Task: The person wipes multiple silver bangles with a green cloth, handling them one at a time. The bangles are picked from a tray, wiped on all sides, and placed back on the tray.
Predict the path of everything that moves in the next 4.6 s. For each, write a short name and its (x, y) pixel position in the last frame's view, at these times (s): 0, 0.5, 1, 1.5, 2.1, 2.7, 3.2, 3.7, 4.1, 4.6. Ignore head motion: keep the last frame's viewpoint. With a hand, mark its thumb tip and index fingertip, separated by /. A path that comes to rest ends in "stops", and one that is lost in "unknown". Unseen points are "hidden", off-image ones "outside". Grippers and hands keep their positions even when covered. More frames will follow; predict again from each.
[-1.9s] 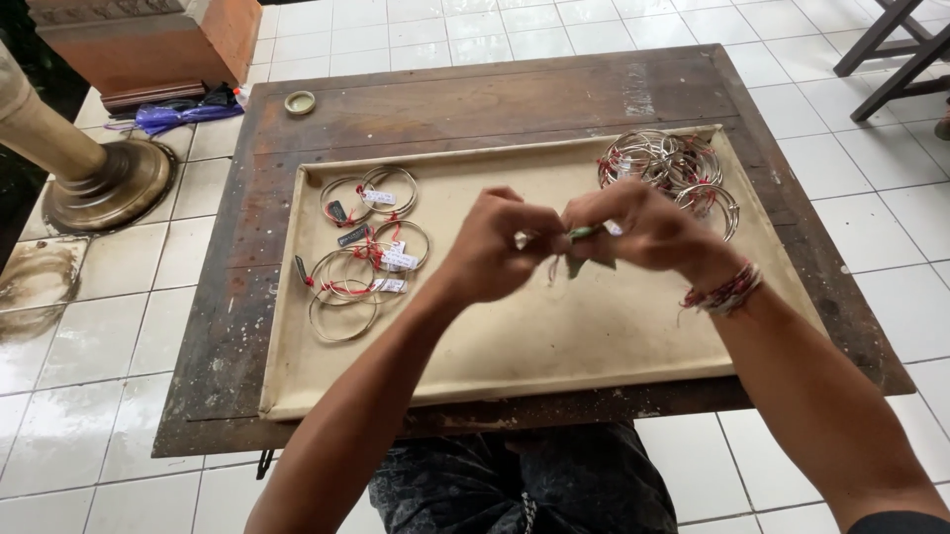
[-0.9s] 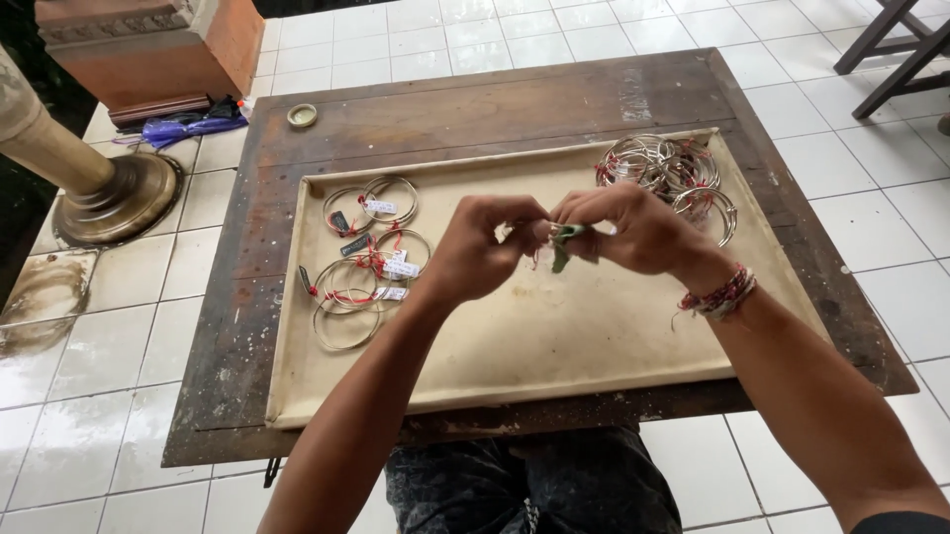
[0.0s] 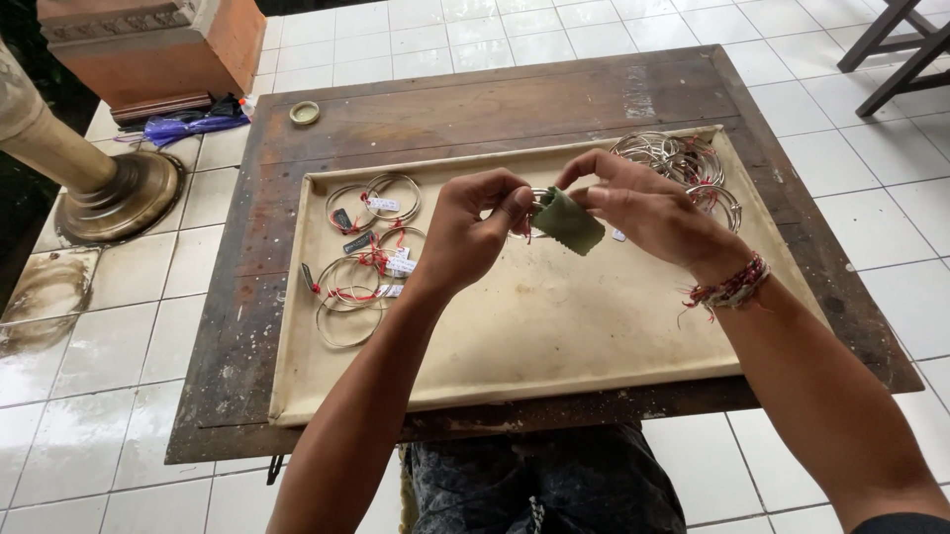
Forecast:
green polishing cloth: (567, 221) (579, 224) (578, 241) (572, 239) (584, 237) (581, 207) (589, 218) (580, 222) (580, 216) (573, 219)
tied set of silver bangles: (540, 208) (554, 215) (556, 225) (550, 225) (566, 221) (545, 193) (556, 203) stops
left hand: (528, 189)/(540, 209) (551, 209)/(558, 224) (554, 207)/(558, 223) (550, 213)/(554, 233) (567, 220)/(566, 242) (530, 180)/(534, 211) (540, 189)/(549, 223) (558, 205)/(562, 218) (556, 203)/(558, 217) (549, 196)/(553, 203)
right hand: (591, 193)/(550, 179) (571, 210)/(566, 217) (562, 233)/(564, 255) (560, 229)/(558, 249) (567, 228)/(570, 247) (571, 192)/(572, 216) (583, 198)/(574, 225) (570, 200)/(569, 229) (566, 206)/(568, 226) (560, 208)/(563, 231)

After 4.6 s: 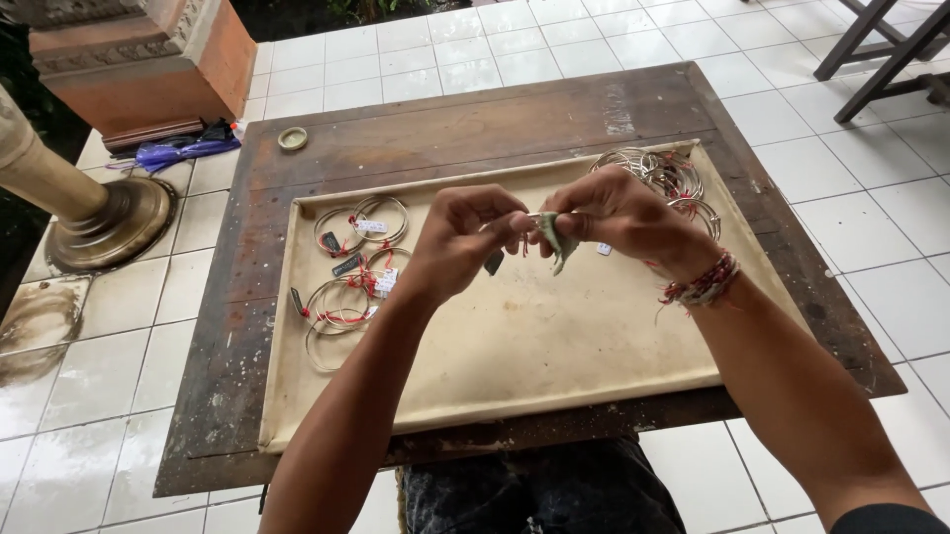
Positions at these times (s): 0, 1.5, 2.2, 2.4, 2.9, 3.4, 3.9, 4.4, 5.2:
green polishing cloth: (555, 239) (554, 228) (536, 188) (534, 188) (524, 197) (532, 197) (548, 191) (537, 196) (542, 182)
tied set of silver bangles: (536, 223) (534, 222) (533, 207) (532, 208) (538, 215) (550, 216) (551, 209) (549, 211) (560, 198)
left hand: (531, 217)/(536, 223) (529, 214)/(532, 225) (533, 203)/(545, 210) (531, 198)/(542, 215) (541, 207)/(549, 227) (560, 219)/(552, 249) (556, 217)/(565, 227) (550, 213)/(564, 228) (561, 223)/(573, 230)
right hand: (543, 228)/(547, 250) (544, 217)/(539, 233) (545, 182)/(533, 167) (548, 179)/(535, 167) (535, 189)/(522, 188) (540, 189)/(525, 186) (553, 179)/(543, 177) (547, 185)/(539, 189) (568, 170)/(555, 165)

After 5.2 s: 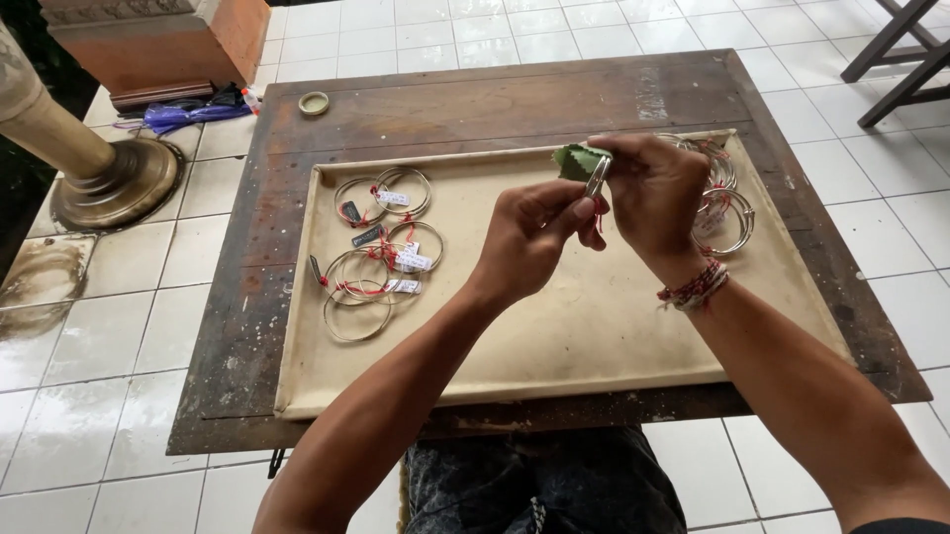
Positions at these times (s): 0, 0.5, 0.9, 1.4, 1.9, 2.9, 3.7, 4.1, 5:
left hand: (596, 203)/(609, 211) (587, 196)/(603, 205) (597, 202)/(610, 198) (591, 210)/(605, 216) (596, 209)/(605, 227) (601, 220)/(613, 217) (596, 215)/(607, 234) (586, 204)/(589, 235) (590, 208)/(597, 229)
right hand: (606, 149)/(593, 143) (603, 151)/(593, 137) (592, 158)/(579, 161) (608, 143)/(596, 141) (598, 148)/(592, 148) (577, 148)/(590, 155) (612, 148)/(592, 145) (593, 154)/(584, 158) (592, 159)/(580, 148)

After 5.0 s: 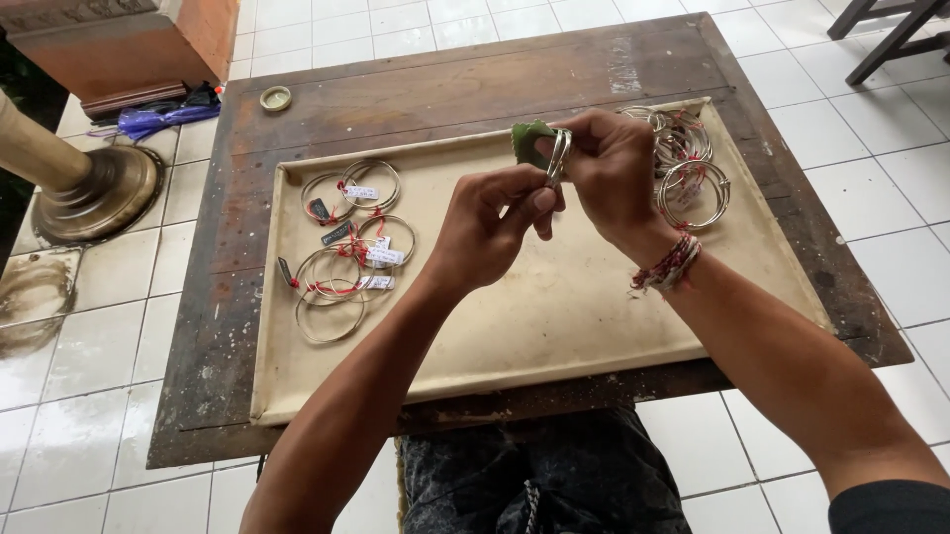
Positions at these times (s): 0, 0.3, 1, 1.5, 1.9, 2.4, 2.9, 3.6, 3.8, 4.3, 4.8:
green polishing cloth: (531, 142) (520, 144) (665, 143) (666, 164) (677, 170) (690, 79) (663, 85) (589, 111) (549, 142) (546, 147) (534, 158)
tied set of silver bangles: (557, 159) (544, 151) (681, 184) (688, 187) stops
silver bangle with tag: (370, 185) (370, 185) (370, 185) (370, 185) (370, 185) (370, 185) (373, 184) (467, 156) (496, 177) (479, 160) (478, 158)
left hand: (552, 189)/(561, 210) (541, 177)/(557, 191) (504, 136)/(509, 121) (507, 140)/(519, 131) (507, 139)/(515, 131) (406, 118)/(403, 116) (360, 206)/(375, 216) (443, 166)/(443, 166) (472, 179)/(471, 185) (456, 170)/(455, 171) (455, 170)/(456, 168)
right hand: (557, 137)/(543, 125) (514, 150)/(524, 153) (650, 126)/(660, 113) (671, 120)/(674, 116) (673, 156)/(677, 142) (712, 45)/(728, 52) (684, 53)/(732, 36) (605, 98)/(600, 90) (572, 133)/(556, 127) (571, 136)/(549, 134) (559, 154)/(538, 147)

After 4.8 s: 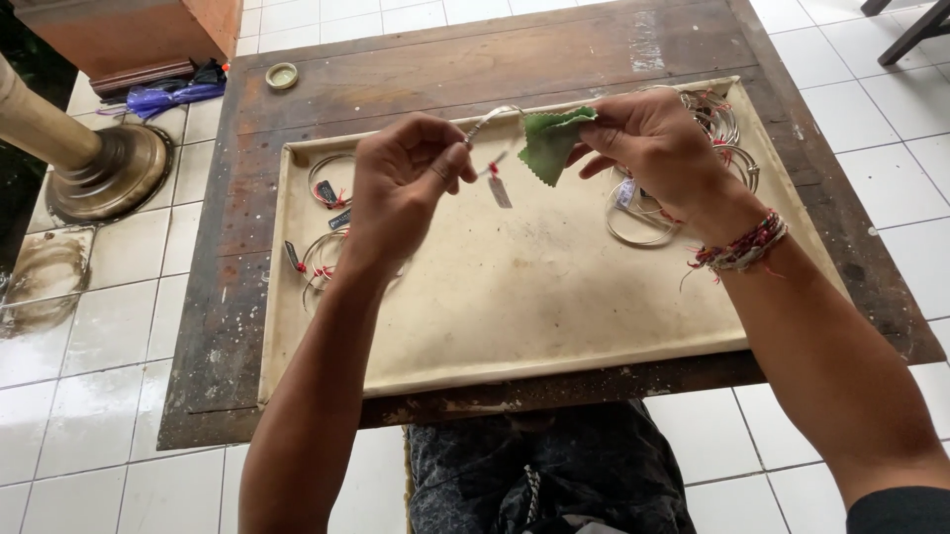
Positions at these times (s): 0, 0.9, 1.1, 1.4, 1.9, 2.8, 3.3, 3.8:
green polishing cloth: (552, 141) (558, 156) (556, 147) (558, 146) (552, 155) (549, 173) (549, 168) (528, 166)
silver bangle with tag: (494, 141) (524, 171) (512, 160) (521, 168) (522, 172) (531, 182) (540, 173) (527, 180)
left hand: (470, 153)/(471, 150) (500, 177)/(500, 175) (487, 164)/(485, 168) (495, 169)/(494, 173) (495, 166)/(503, 169) (506, 178)/(511, 181) (522, 196)/(535, 203) (536, 200)/(540, 215)
right hand: (580, 137)/(557, 129) (563, 147)/(547, 137) (572, 134)/(552, 121) (570, 131)/(552, 119) (558, 136)/(543, 124) (546, 165)/(538, 148) (547, 152)/(545, 143) (538, 148)/(539, 152)

